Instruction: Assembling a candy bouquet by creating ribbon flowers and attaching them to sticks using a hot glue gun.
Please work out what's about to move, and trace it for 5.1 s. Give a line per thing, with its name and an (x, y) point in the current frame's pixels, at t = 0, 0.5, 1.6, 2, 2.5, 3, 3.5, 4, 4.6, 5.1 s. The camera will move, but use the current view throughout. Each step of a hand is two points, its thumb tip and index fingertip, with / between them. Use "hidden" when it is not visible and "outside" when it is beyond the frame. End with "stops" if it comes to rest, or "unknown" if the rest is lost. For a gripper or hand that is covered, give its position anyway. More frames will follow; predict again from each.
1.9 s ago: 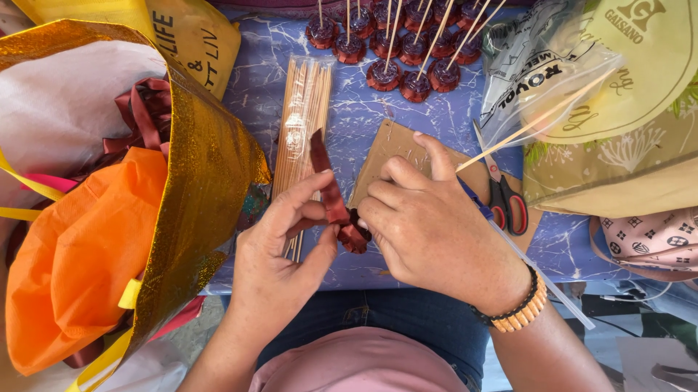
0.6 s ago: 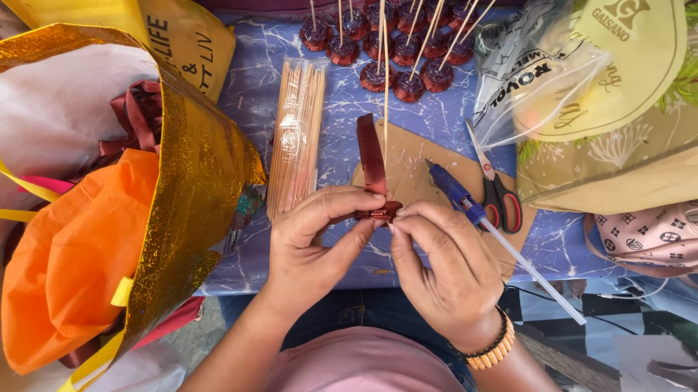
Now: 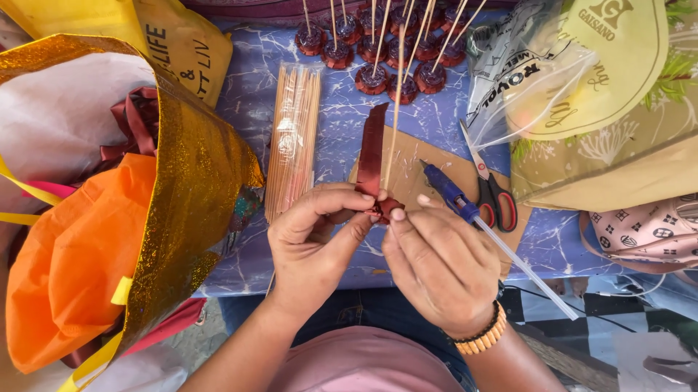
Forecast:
dark red ribbon flower on a wooden skewer: (384, 208) (376, 235) (343, 224) (330, 221) (322, 204) (333, 207) (334, 212) (317, 199) (323, 208) (328, 209)
blue hot glue gun: (449, 192) (449, 192) (449, 192) (449, 192) (449, 192) (448, 197) (449, 233) (442, 199) (440, 195) (468, 226)
left hand: (373, 218)/(368, 205) (352, 243)/(342, 235) (332, 222)/(341, 170) (320, 218)/(333, 154) (328, 214)/(324, 144) (341, 216)/(329, 148) (340, 228)/(341, 159) (324, 211)/(317, 148) (327, 219)/(320, 152) (335, 220)/(329, 149)
right hand: (389, 223)/(395, 223) (383, 240)/(401, 230) (376, 217)/(368, 211) (351, 220)/(354, 216) (377, 222)/(365, 215) (456, 233)/(481, 219) (449, 243)/(451, 240) (470, 224)/(487, 211) (427, 216)/(457, 192) (465, 237)/(465, 240)

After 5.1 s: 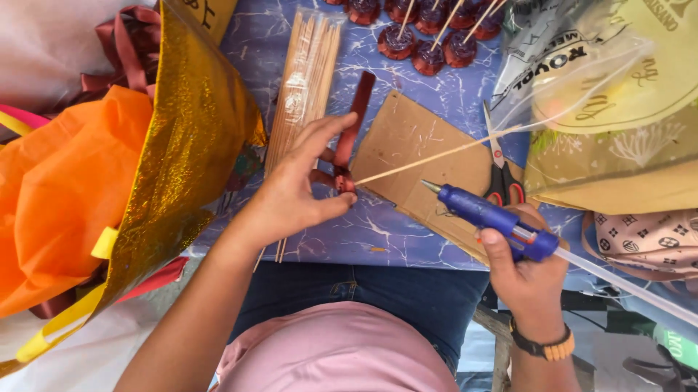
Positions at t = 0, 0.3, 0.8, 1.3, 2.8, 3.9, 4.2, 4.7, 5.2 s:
dark red ribbon flower on a wooden skewer: (345, 184) (356, 200) (357, 202) (360, 208) (338, 189) (350, 229) (357, 230) (363, 219) (365, 194)
blue hot glue gun: (493, 220) (435, 214) (420, 215) (437, 203) (473, 178) (479, 178) stops
left hand: (350, 197)/(355, 119) (361, 214)/(379, 136) (361, 221)/(384, 139) (362, 226)/(387, 143) (343, 205)/(348, 119) (340, 145)/(368, 132) (328, 135)/(339, 125) (352, 129)/(380, 113) (351, 154)/(397, 89)
right hand: (486, 231)/(481, 234) (426, 221)/(458, 238) (411, 224)/(447, 239) (428, 208)/(468, 235) (456, 192)/(495, 188) (374, 234)/(370, 229) (382, 228)/(377, 224) (387, 218)/(384, 217) (389, 188)/(383, 188)

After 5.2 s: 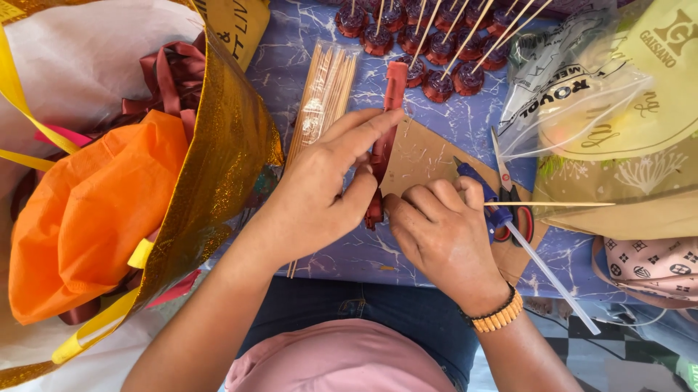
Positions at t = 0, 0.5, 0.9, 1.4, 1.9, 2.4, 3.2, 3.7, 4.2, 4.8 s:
dark red ribbon flower on a wooden skewer: (374, 208) (373, 199) (376, 200) (379, 201) (377, 204) (376, 207) (373, 202) (372, 198) (357, 194) (343, 184)
blue hot glue gun: (484, 196) (484, 196) (484, 196) (484, 196) (484, 196) (484, 196) (484, 196) (484, 196) (484, 196) (478, 223)
left hand: (362, 170)/(406, 112) (360, 206)/(404, 121) (359, 208)/(404, 129) (363, 200)/(399, 148) (363, 197)/(395, 157) (366, 196)/(388, 154) (380, 220)/(378, 153) (378, 219)/(369, 154) (363, 216)/(364, 163) (347, 208)/(339, 168)
right hand: (397, 203)/(391, 203) (394, 203)/(386, 196) (395, 202)/(390, 200) (396, 205)/(393, 206) (392, 206)/(393, 209) (389, 208)/(397, 213) (394, 208)/(399, 212) (388, 202)/(385, 195) (489, 247)/(495, 260) (466, 239)/(470, 246)

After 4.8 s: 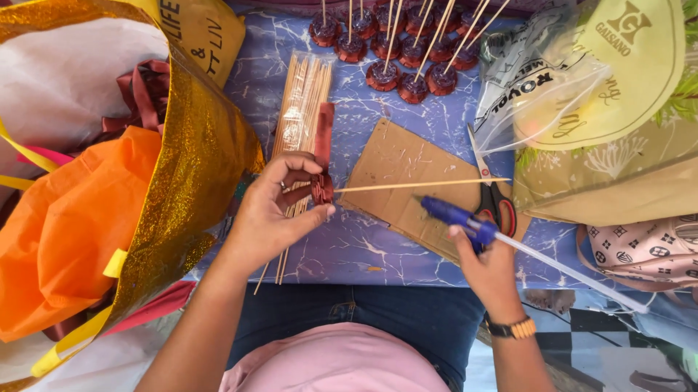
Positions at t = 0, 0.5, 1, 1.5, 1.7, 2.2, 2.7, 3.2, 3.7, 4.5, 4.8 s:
dark red ribbon flower on a wooden skewer: (323, 188) (347, 216) (346, 220) (344, 223) (343, 226) (337, 233) (281, 181) (287, 181) (288, 183) (324, 224) (338, 238)
blue hot glue gun: (458, 219) (441, 222) (397, 218) (403, 210) (412, 203) (430, 188) (470, 194) (456, 200) (461, 201) (478, 226) (413, 235)
left hand: (328, 212)/(317, 173) (347, 236)/(353, 204) (348, 242)/(353, 208) (346, 243)/(350, 210) (340, 246)/(350, 215) (332, 252)/(346, 222) (292, 201)/(277, 170) (297, 201)/(283, 169) (299, 203)/(286, 171) (323, 245)/(329, 215) (334, 258)/(348, 230)
right hand: (452, 237)/(457, 244) (441, 239)/(454, 247) (408, 236)/(435, 251) (413, 228)/(449, 252) (422, 222)/(456, 246) (437, 207)/(455, 222) (466, 205)/(473, 214) (499, 244)/(507, 246) (445, 215)/(474, 203) (480, 241)/(490, 221) (419, 248)/(443, 254)

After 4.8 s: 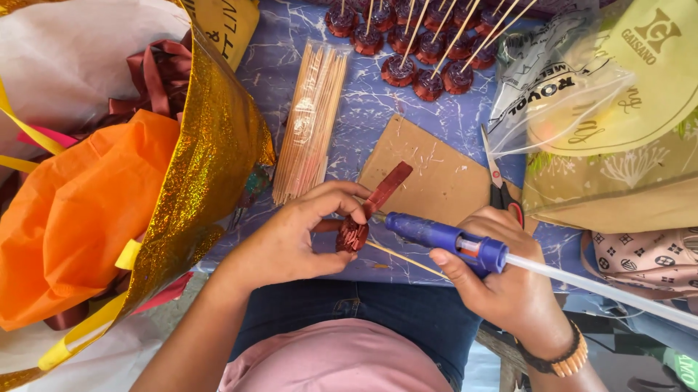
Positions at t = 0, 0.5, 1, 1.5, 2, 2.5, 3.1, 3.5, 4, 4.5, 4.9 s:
dark red ribbon flower on a wooden skewer: (352, 235) (354, 238) (351, 239) (349, 242) (345, 244) (318, 231) (332, 196) (372, 229) (382, 261) (377, 269) (376, 264)
blue hot glue gun: (445, 238) (447, 235) (468, 228) (486, 219) (484, 214) (472, 186) (465, 189) stops
left hand: (346, 255)/(363, 228) (348, 257)/(365, 229) (345, 259)/(363, 231) (342, 260)/(361, 233) (337, 262)/(358, 237) (310, 252)/(328, 224) (338, 220)/(329, 182) (378, 252)/(372, 214) (352, 192)/(375, 185) (386, 179)/(398, 185) (390, 178)/(396, 172)
right hand: (435, 248)/(458, 255) (436, 244)/(474, 263) (460, 238)/(484, 256) (479, 232)/(496, 234) (479, 225)/(500, 234) (468, 196)/(474, 202) (460, 283)/(467, 294) (397, 240)/(396, 232) (407, 267)/(403, 262) (398, 275)/(395, 271) (398, 266)/(398, 263)

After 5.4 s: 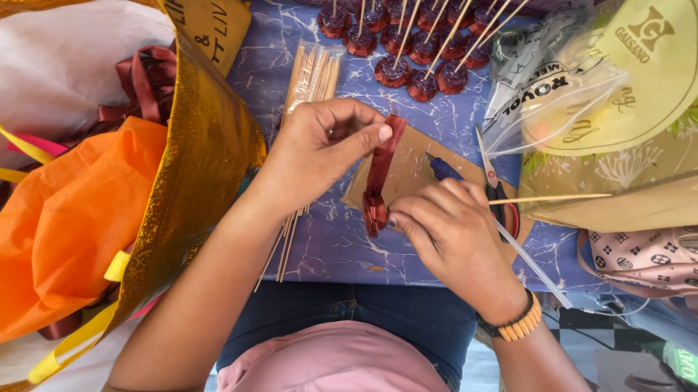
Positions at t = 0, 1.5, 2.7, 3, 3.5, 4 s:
dark red ribbon flower on a wooden skewer: (375, 212) (374, 184) (377, 201) (378, 203) (380, 206) (381, 209)
left hand: (389, 131)/(389, 137) (378, 156)/(382, 151) (371, 179)/(375, 171) (371, 182)/(378, 173) (366, 194)/(386, 184) (368, 205)/(391, 188)
right hand: (392, 216)/(396, 215) (393, 183)/(394, 188) (395, 192)/(399, 199) (393, 192)/(397, 199) (394, 193)/(397, 197) (395, 193)/(403, 203)

